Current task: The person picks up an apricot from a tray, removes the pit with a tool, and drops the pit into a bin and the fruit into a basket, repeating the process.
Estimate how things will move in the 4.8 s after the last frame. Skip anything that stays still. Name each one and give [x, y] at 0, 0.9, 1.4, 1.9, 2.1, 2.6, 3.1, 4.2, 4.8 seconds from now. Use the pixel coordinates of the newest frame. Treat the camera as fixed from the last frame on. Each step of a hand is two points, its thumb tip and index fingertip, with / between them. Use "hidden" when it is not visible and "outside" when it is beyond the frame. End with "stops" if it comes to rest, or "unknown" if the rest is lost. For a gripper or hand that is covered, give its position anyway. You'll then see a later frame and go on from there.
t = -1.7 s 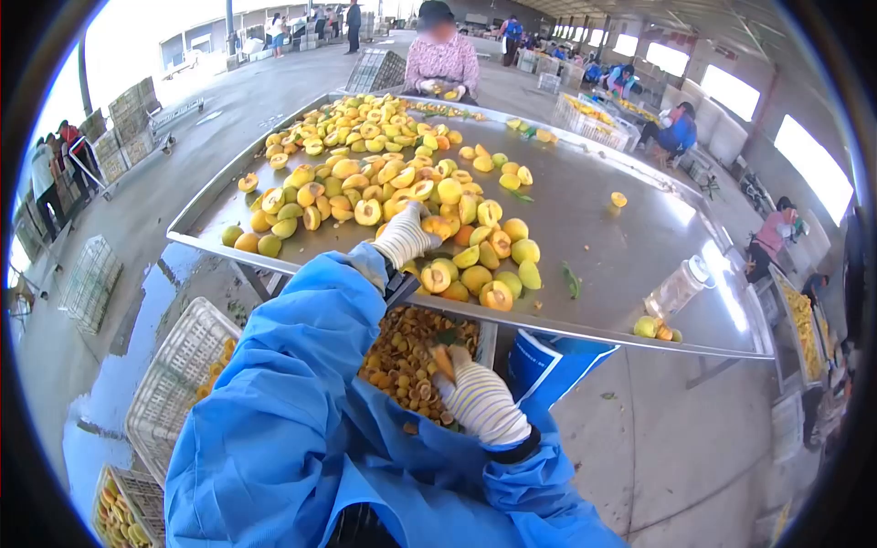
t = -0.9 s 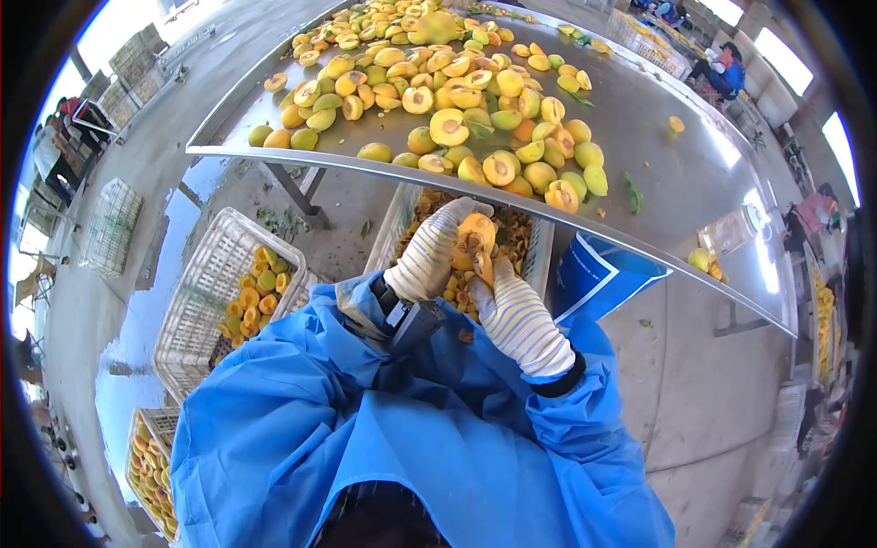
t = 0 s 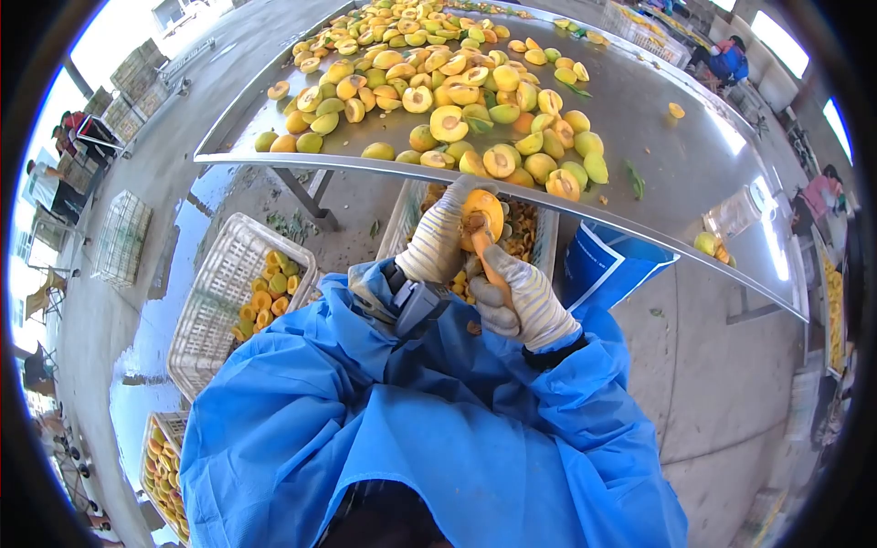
orange-handled pitting tool: [486, 255] [503, 249] [503, 265] [532, 240] [565, 217] [563, 209] [494, 249] [487, 262] [487, 265]
orange apricot half: [482, 215] [454, 217] hidden hidden hidden hidden hidden hidden hidden
yellow apricot half: [529, 142] [529, 142] [529, 142] [555, 143] [536, 131] [525, 217] [469, 227] [470, 241] [473, 244]
left hand: [468, 173]/[485, 182] [440, 180]/[460, 181] [282, 229]/[263, 206] [538, 148]/[525, 135] [531, 140]/[520, 124] [493, 231]/[505, 183] [432, 190]/[481, 194] [453, 191]/[492, 217] [451, 190]/[492, 231]
right hand: [498, 241]/[474, 272] [500, 264]/[516, 252] [505, 282]/[520, 269] [521, 254]/[537, 238] [552, 231]/[551, 227] [553, 214]/[535, 205] [486, 266]/[507, 254] [480, 279]/[496, 263] [475, 276]/[480, 275]

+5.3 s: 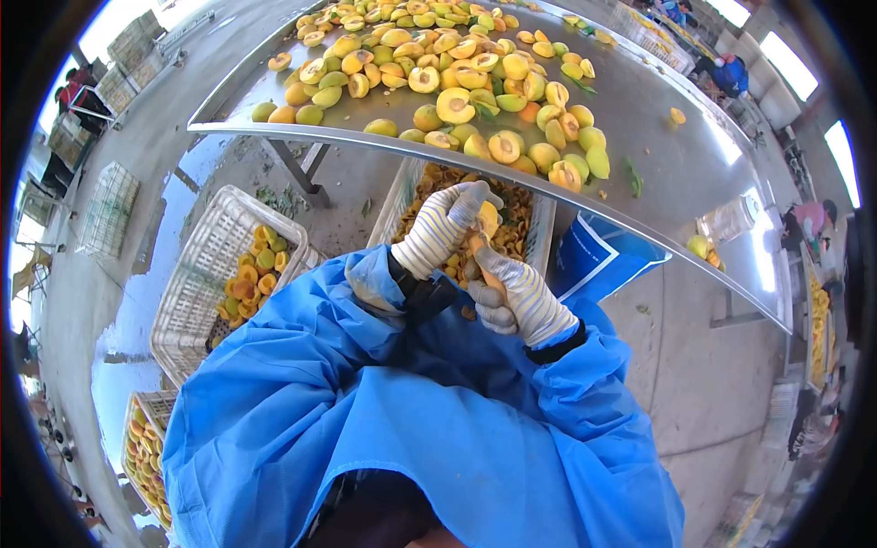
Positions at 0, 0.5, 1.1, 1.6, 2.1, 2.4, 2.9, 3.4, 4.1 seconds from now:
orange-handled pitting tool: [484, 258] [478, 249] [513, 257] [564, 220] [590, 210] [528, 211] [508, 209] [523, 214] [502, 230]
golden apricot half: [504, 147] [504, 147] [504, 147] [497, 151] [489, 157] [484, 160] [502, 191] [502, 204] [486, 211]
left hand: [481, 186]/[499, 210] [464, 169]/[505, 194] [257, 227]/[244, 208] [566, 133]/[548, 116] [554, 108]/[548, 92] [472, 122]/[499, 134] [477, 160]/[507, 162] [482, 176]/[504, 174] [467, 165]/[498, 181]
right hand: [487, 246]/[473, 273] [501, 241]/[477, 271] [517, 275]/[524, 239] [552, 231]/[569, 200] [577, 224]/[576, 208] [517, 226]/[526, 214] [501, 234]/[509, 213] [510, 224]/[518, 199] [494, 243]/[515, 239]

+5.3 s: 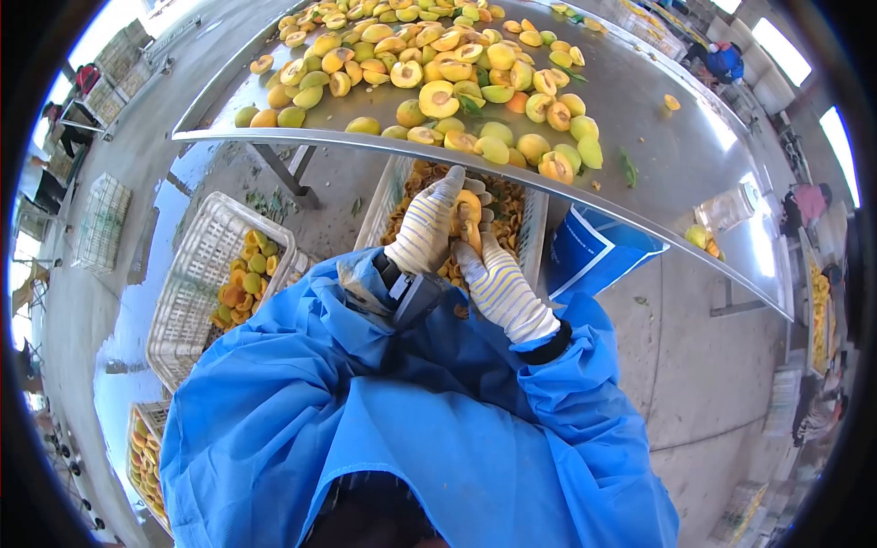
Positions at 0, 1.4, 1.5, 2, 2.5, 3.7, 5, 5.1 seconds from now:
left hand: [451, 167]/[476, 186] [468, 183]/[482, 207] [467, 180]/[481, 206] [456, 166]/[478, 189] [470, 174]/[478, 201] [458, 166]/[474, 192] [437, 161]/[479, 172] [445, 164]/[479, 182]
right hand: [457, 245]/[459, 241] [454, 251]/[461, 252] [457, 247]/[455, 260] [459, 246]/[458, 264] [448, 254]/[459, 240] [465, 233]/[461, 267] [479, 221]/[461, 250] [465, 228]/[454, 260]

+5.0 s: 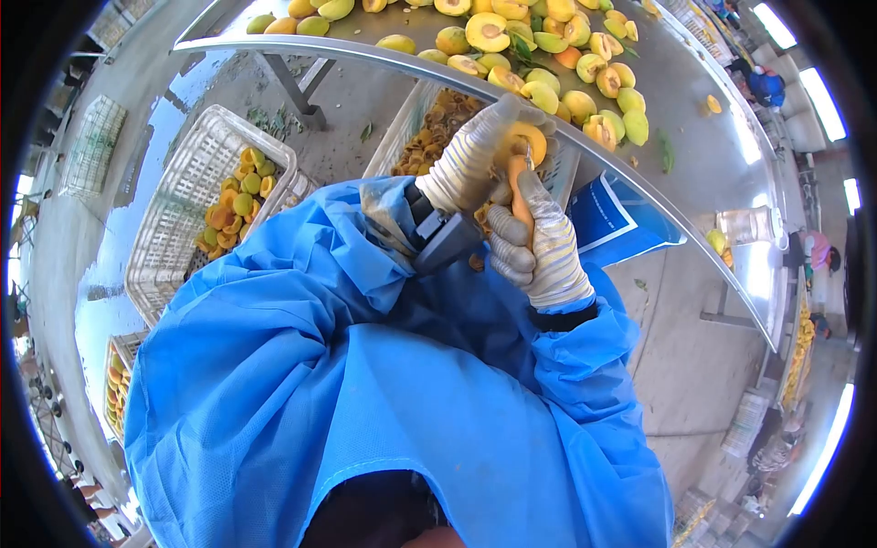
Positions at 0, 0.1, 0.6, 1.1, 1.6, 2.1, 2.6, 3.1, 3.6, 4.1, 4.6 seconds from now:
orange-handled pitting tool: [519, 189] [510, 193] [517, 197] [505, 190] [528, 177] [547, 175] [525, 186] [563, 189] [609, 162] [570, 166] [515, 180]
golden apricot half: [523, 145] [522, 149] [524, 160] [513, 155] [495, 135] hidden hidden hidden hidden hidden hidden
yellow-green apricot half: hidden hidden hidden hidden hidden hidden hidden hidden [575, 149] [507, 151] [511, 148]
left hand: [499, 91]/[538, 116] [506, 97]/[534, 127] [529, 109]/[540, 146] [516, 100]/[530, 124] [481, 83]/[504, 105] [397, 56]/[403, 53] [362, 71]/[352, 40] [554, 56]/[550, 35] [559, 152]/[591, 123] [489, 99]/[526, 119] [490, 94]/[525, 124]
right hand: [533, 170]/[505, 198] [516, 174]/[493, 208] [535, 179]/[511, 203] [522, 174]/[492, 204] [544, 167]/[510, 187] [542, 184]/[520, 188] [511, 207]/[504, 200] [555, 213]/[539, 198] [611, 156]/[580, 144] [546, 175]/[558, 169] [500, 195]/[513, 188]

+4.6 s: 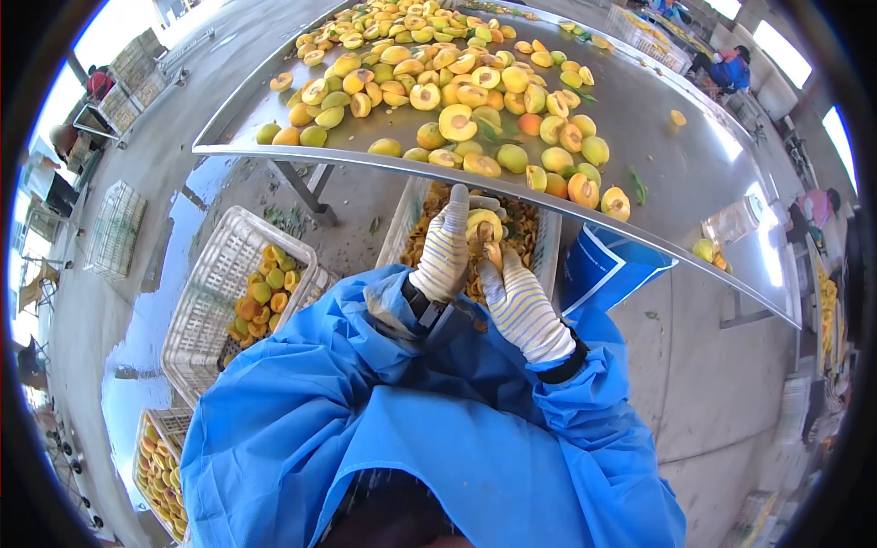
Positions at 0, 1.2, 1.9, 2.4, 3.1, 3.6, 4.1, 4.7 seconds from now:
orange-handled pitting tool: [493, 252] [492, 263] [503, 238] [530, 241] [496, 245] [513, 268] [530, 245] [524, 233]
yellow-green apricot half: [482, 227] [471, 220] [485, 233] [482, 233] [481, 246] hidden hidden hidden
green-skinned apricot half: [513, 158] [513, 158] [513, 158] [513, 158] [513, 158] [513, 158] [518, 159] [484, 194]
left hand: [457, 189]/[491, 205] [455, 175]/[484, 190] [468, 203]/[498, 207] [447, 196]/[484, 202] [468, 216]/[491, 214] [302, 204]/[299, 195] [520, 162]/[532, 141] [467, 156]/[496, 164]
right hand: [482, 268]/[494, 259] [509, 251]/[482, 282] [480, 255]/[493, 233] [505, 255]/[507, 241] [481, 267]/[483, 249] [513, 285]/[523, 260] [519, 262]/[528, 245] [513, 249]/[525, 241]

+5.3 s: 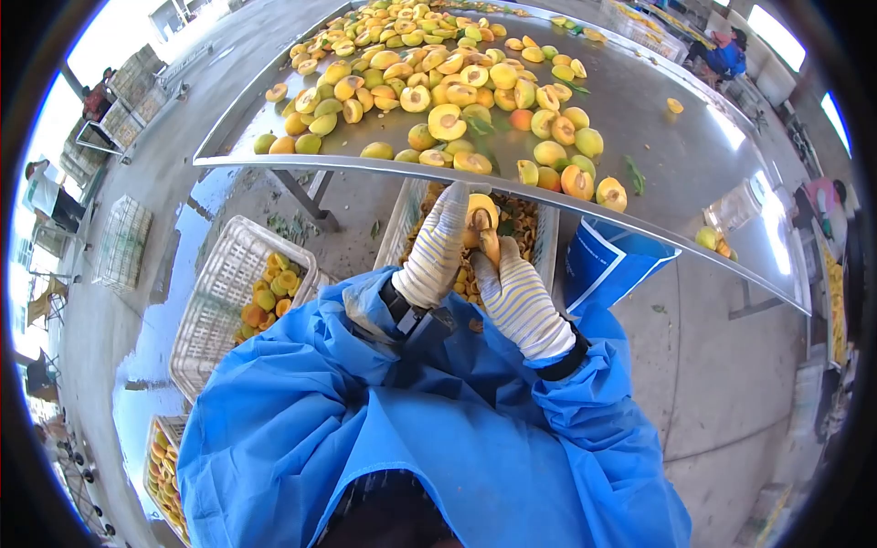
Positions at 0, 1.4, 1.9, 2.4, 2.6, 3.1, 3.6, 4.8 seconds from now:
orange-handled pitting tool: [489, 244] [485, 244] [484, 258] [470, 264] [467, 272] [467, 272] [490, 245] [541, 231]
green-skinned apricot half: [480, 214] [461, 230] [456, 239] [459, 236] [457, 233] [463, 232] [444, 224] hidden
left hand: [453, 187]/[478, 187] [443, 188]/[483, 206] [443, 187]/[472, 185] [453, 190]/[479, 207] [454, 188]/[480, 201] [459, 187]/[480, 194] [424, 168]/[450, 170] [494, 166]/[529, 149]
right hand: [471, 260]/[485, 251] [473, 257]/[491, 254] [470, 271]/[476, 264] [464, 269]/[462, 292] [475, 254]/[465, 288] [477, 251]/[465, 284] [484, 253]/[481, 271] [525, 249]/[539, 230]

